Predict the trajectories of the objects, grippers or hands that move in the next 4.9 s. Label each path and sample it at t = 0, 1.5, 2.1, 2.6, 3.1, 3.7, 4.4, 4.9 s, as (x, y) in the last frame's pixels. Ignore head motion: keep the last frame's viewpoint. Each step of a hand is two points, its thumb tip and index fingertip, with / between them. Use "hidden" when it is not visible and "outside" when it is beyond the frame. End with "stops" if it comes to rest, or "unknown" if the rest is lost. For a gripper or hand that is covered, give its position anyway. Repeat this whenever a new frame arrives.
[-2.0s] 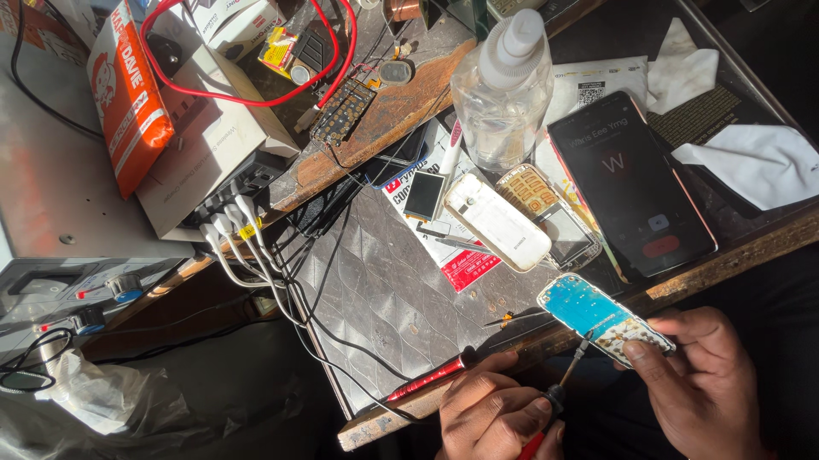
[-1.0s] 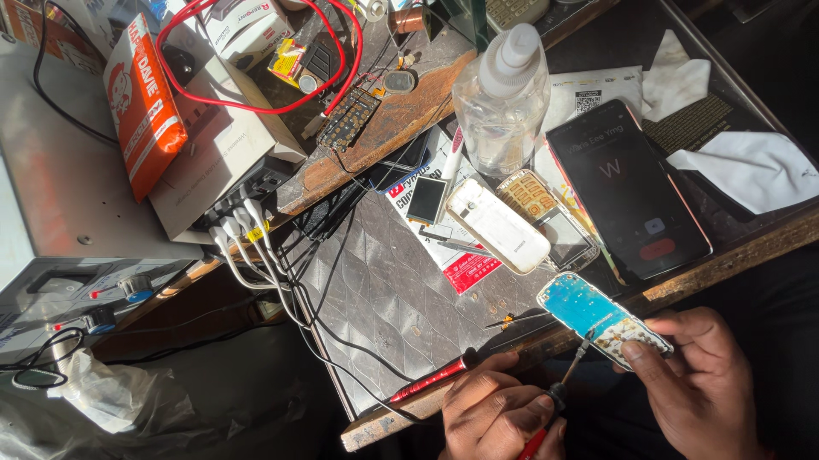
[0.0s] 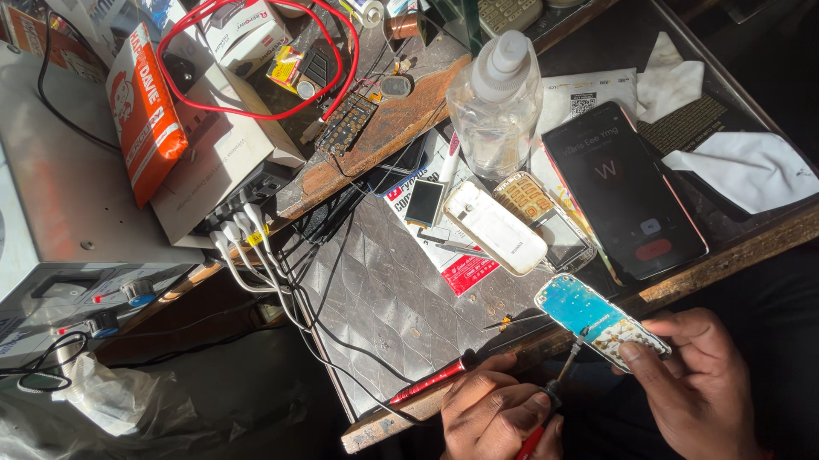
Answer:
blue and white phone circuit board: (601, 322) (603, 321) (603, 320) (594, 333) (565, 362) (548, 358) (537, 341) (536, 342)
red-handled soldering iron: (550, 394) (551, 399) (547, 397) (474, 359) (460, 341) (446, 320) (442, 306) (441, 310)
left hand: (566, 409)/(542, 411) (564, 411)/(539, 412) (558, 410)/(533, 410) (522, 396)/(490, 354) (493, 357)/(469, 326) (476, 341)/(453, 317) (467, 328)/(444, 311) (468, 328)/(445, 312)
right hand: (635, 349)/(644, 323) (635, 348)/(644, 322) (633, 348)/(648, 322) (632, 363)/(630, 334) (599, 385)/(599, 352) (657, 295)/(694, 195) (635, 297)/(647, 209) (640, 284)/(667, 216)

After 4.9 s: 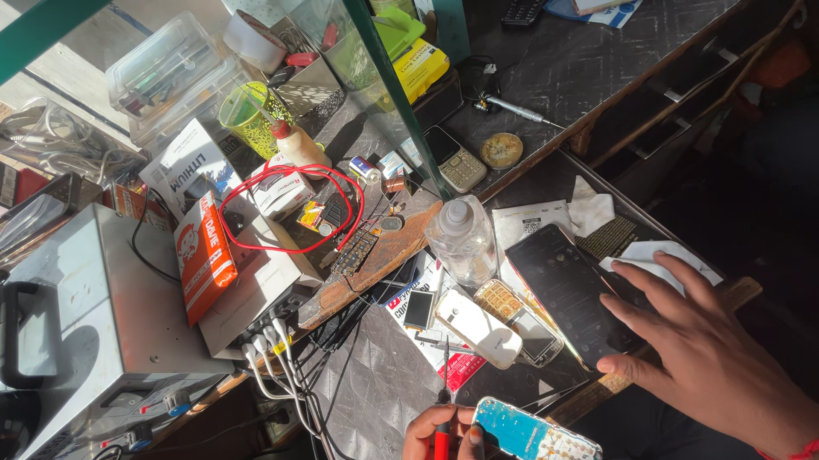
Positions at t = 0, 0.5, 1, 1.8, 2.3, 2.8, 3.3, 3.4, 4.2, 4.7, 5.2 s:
blue and white phone circuit board: (536, 434) (537, 434) (537, 435) (544, 423) (565, 408) (568, 410) stops
red-handled soldering iron: (444, 408) (444, 408) (446, 405) (451, 413) outside outside stops
left hand: (471, 425)/(448, 409) (475, 422)/(451, 411) (476, 426)/(453, 410) (489, 432)/(470, 417) outside outside outside outside outside outside outside
right hand: (603, 368)/(615, 308) (598, 378)/(597, 320) (601, 377)/(600, 305) outside/(556, 395) (579, 455)/(575, 381) (580, 455)/(578, 386) stops

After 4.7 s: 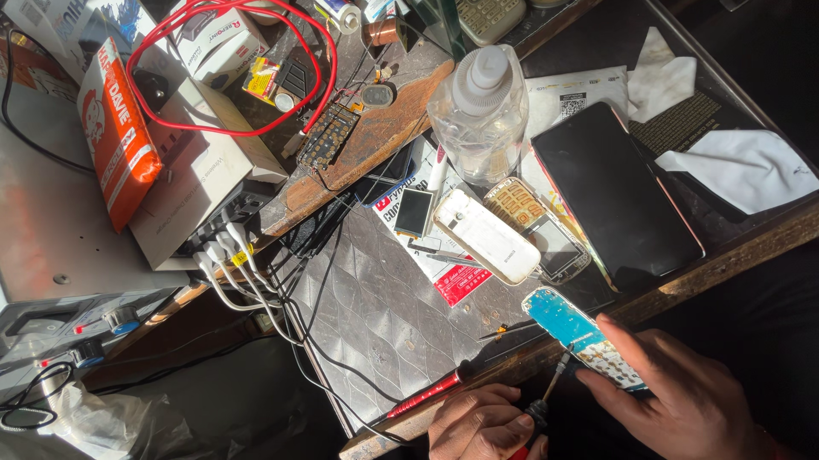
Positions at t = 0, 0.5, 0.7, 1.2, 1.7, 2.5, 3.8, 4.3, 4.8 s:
blue and white phone circuit board: (584, 337) (584, 336) (585, 333) (584, 328) (583, 334) (580, 335) (579, 337) (585, 340) (537, 374)
red-handled soldering iron: (535, 415) (533, 412) (533, 411) (528, 401) (532, 416) (530, 416) (529, 415) (502, 413) (425, 346)
left hand: (555, 429)/(524, 424) (549, 423)/(521, 423) (549, 419)/(521, 421) (543, 412)/(519, 422) (548, 423)/(522, 430) (543, 429)/(523, 429) (542, 417)/(521, 429) (519, 430)/(481, 400) (475, 369)/(437, 342)
right hand: (589, 379)/(604, 315) (589, 379)/(605, 313) (588, 375)/(603, 308) (586, 373)/(599, 301) (584, 375)/(596, 308) (581, 369)/(594, 306) (580, 372)/(595, 311) (584, 376)/(599, 312) (603, 443)/(599, 329)

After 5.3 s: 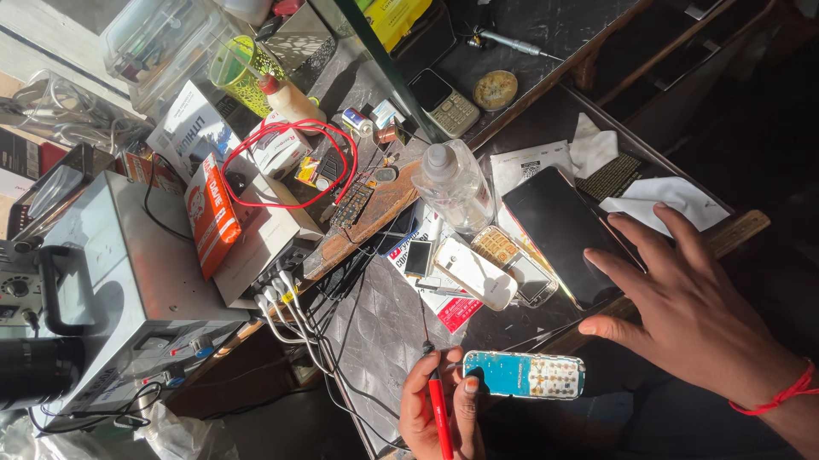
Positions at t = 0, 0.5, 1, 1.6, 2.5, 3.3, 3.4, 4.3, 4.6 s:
blue and white phone circuit board: (523, 376) (524, 378) (532, 388) (531, 394) (526, 393) (555, 361) (552, 356) (559, 357) (559, 362)
red-handled soldering iron: (431, 363) (429, 363) (440, 374) (439, 378) (435, 380) (473, 413) (500, 425) (505, 421) (505, 420)
left hand: (468, 382)/(439, 358) (469, 382)/(438, 359) (479, 392)/(445, 365) (478, 395)/(443, 366) (476, 396)/(440, 368) (487, 442)/(478, 403) (504, 446)/(490, 411) (519, 432)/(495, 432) (517, 429)/(495, 430)
right hand: (588, 336)/(595, 254) (584, 339)/(600, 247) (568, 322)/(571, 235) (585, 330)/(590, 258) (612, 309)/(602, 299) (562, 399)/(559, 332) (561, 399)/(558, 328) (572, 379)/(564, 334) (570, 380)/(565, 337)

